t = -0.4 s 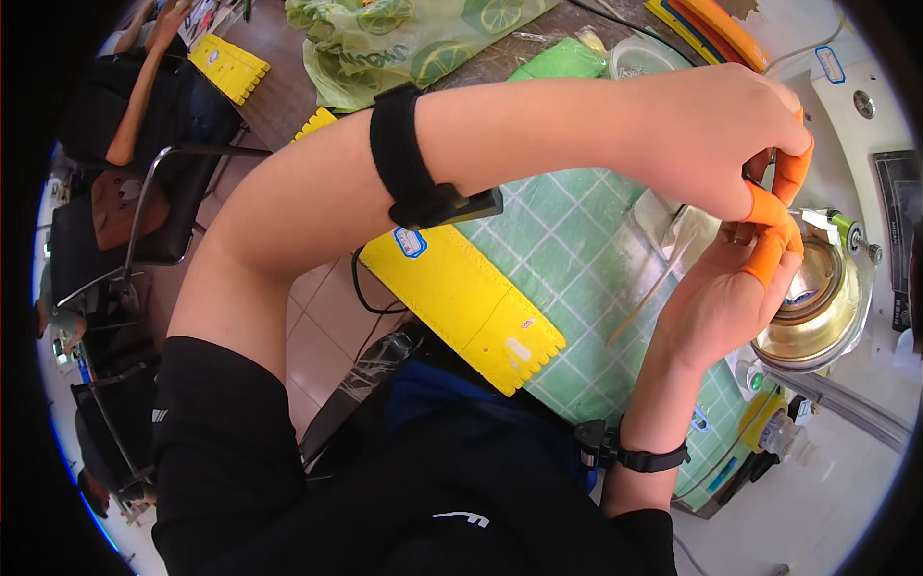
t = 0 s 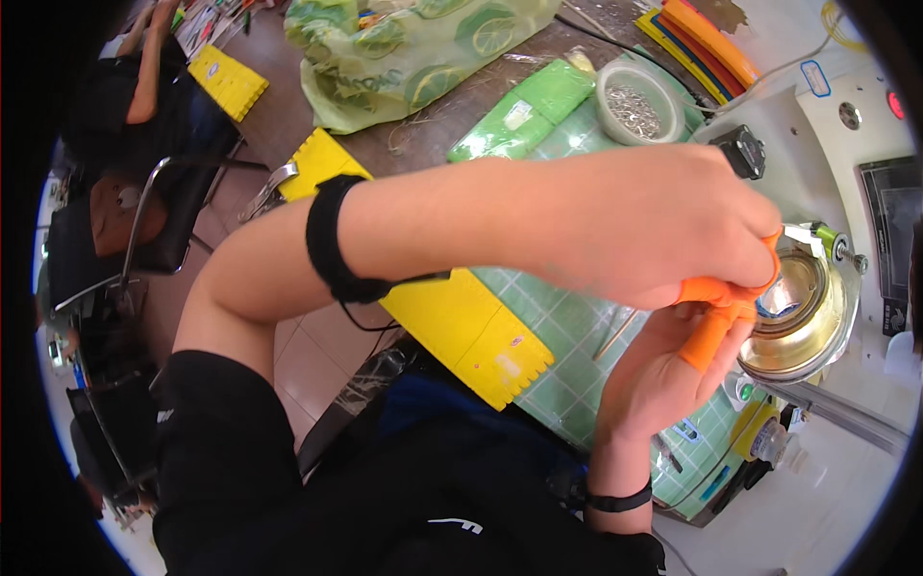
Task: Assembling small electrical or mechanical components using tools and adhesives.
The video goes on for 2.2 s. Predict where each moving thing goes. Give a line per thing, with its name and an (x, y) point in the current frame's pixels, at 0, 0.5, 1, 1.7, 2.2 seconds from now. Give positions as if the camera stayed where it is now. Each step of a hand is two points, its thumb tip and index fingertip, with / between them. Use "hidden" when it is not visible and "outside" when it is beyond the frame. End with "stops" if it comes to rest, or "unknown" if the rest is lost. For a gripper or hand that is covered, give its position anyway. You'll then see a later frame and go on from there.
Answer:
translucent white glue bottle with needle tip: hidden (820, 458) (834, 532) (874, 347) (870, 339)
left hand: (726, 295)/(727, 276) (745, 268)/(764, 256) (720, 275)/(738, 270) (718, 275)/(745, 265) (721, 277)/(745, 266)
right hand: (740, 307)/(741, 270) (811, 478)/(816, 472) unknown

